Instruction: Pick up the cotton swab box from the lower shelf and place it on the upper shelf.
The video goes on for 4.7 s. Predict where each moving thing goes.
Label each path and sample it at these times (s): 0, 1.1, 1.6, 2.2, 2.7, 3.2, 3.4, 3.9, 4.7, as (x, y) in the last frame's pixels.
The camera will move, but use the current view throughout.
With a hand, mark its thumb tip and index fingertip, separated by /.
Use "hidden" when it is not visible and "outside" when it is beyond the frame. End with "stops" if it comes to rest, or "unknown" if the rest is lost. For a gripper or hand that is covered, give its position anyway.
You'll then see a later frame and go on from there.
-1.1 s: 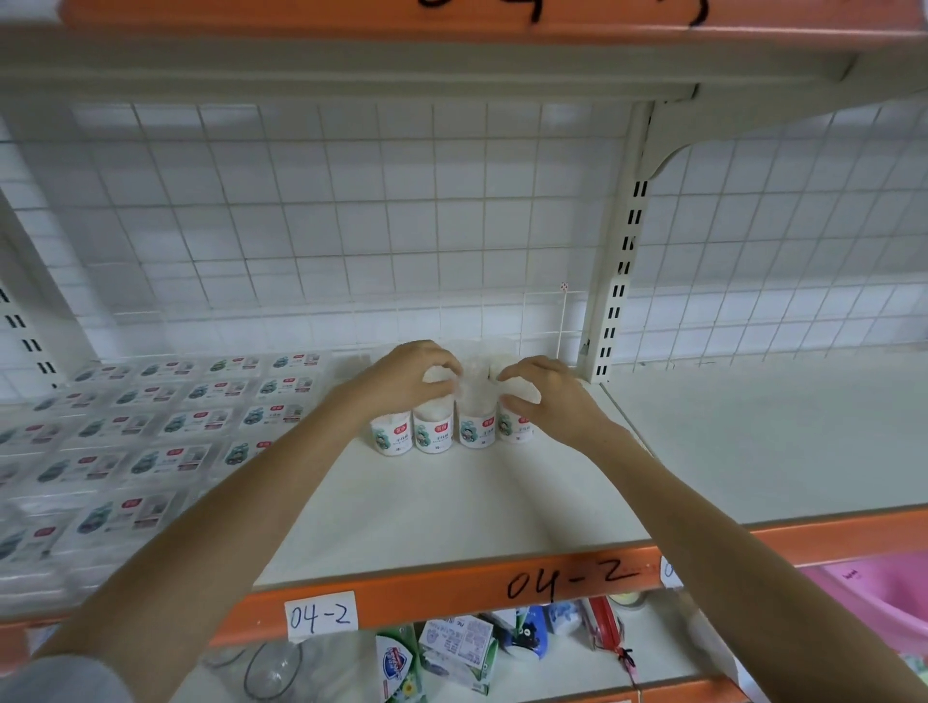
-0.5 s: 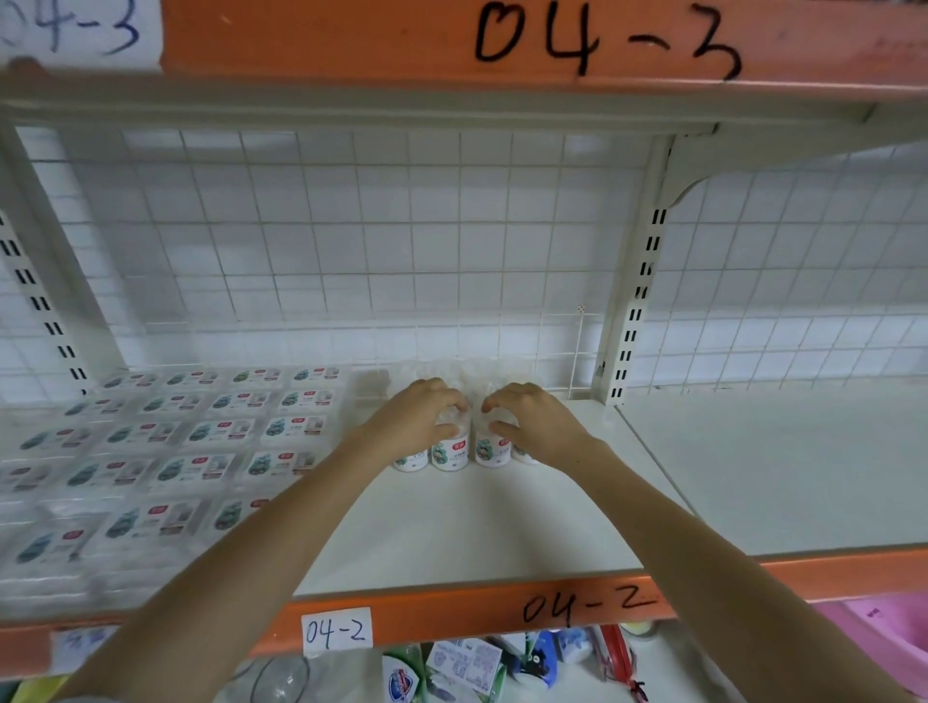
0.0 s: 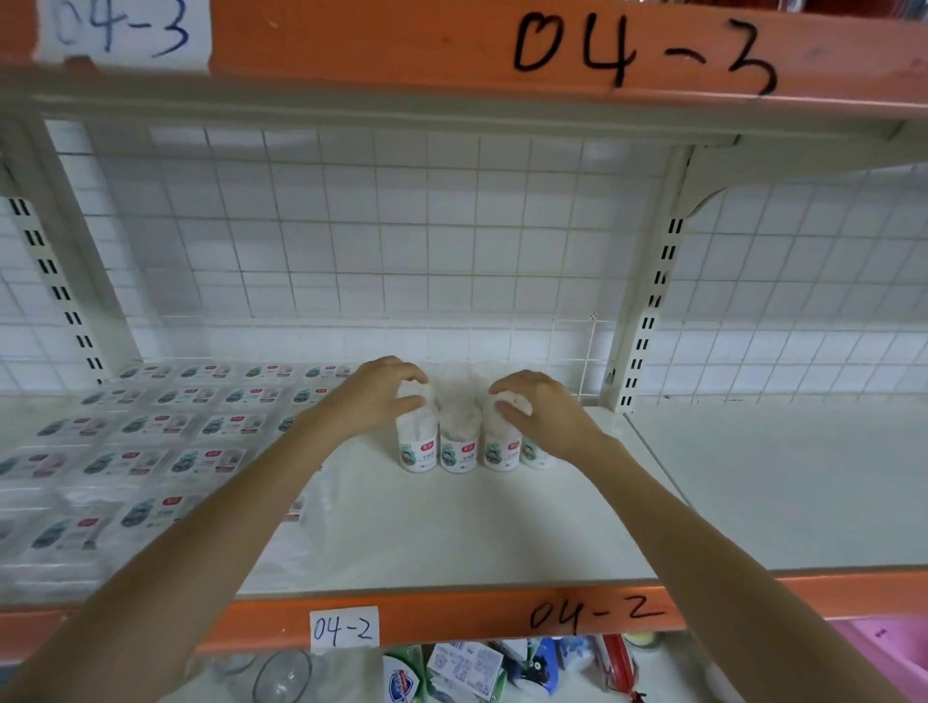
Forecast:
left hand: (423, 399)/(427, 378) (401, 358)/(420, 386) (434, 387)/(432, 368) (426, 430)/(435, 405) (421, 430)/(425, 408) (462, 422)/(457, 401) (461, 430)/(456, 410) (486, 419)/(478, 393) (509, 429)/(507, 395)
right hand: (500, 402)/(490, 390) (551, 374)/(524, 406) (544, 398)/(545, 389) (454, 434)/(445, 407) (456, 434)/(449, 413) (503, 428)/(493, 403) (504, 431)/(493, 410) (539, 415)/(529, 396) (538, 428)/(532, 414)

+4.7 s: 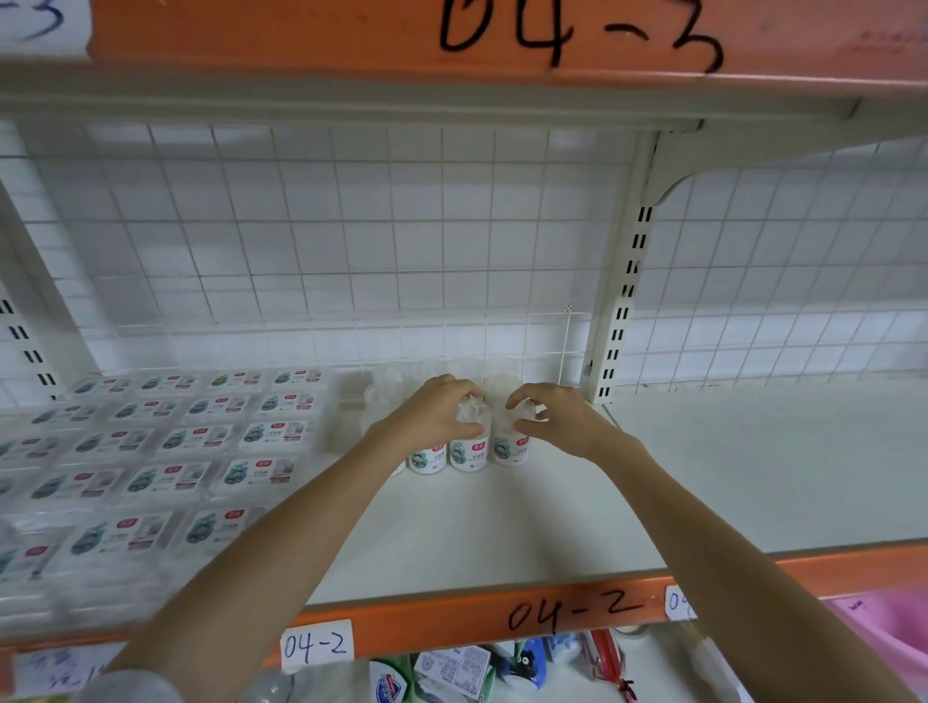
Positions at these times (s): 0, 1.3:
round cotton swab container: (468, 442) (451, 459)
round cotton swab container: (510, 438) (495, 460)
left hand: (485, 428)/(482, 392) (40, 575)/(37, 539)
right hand: (514, 425)/(507, 411) (273, 576)/(289, 514)

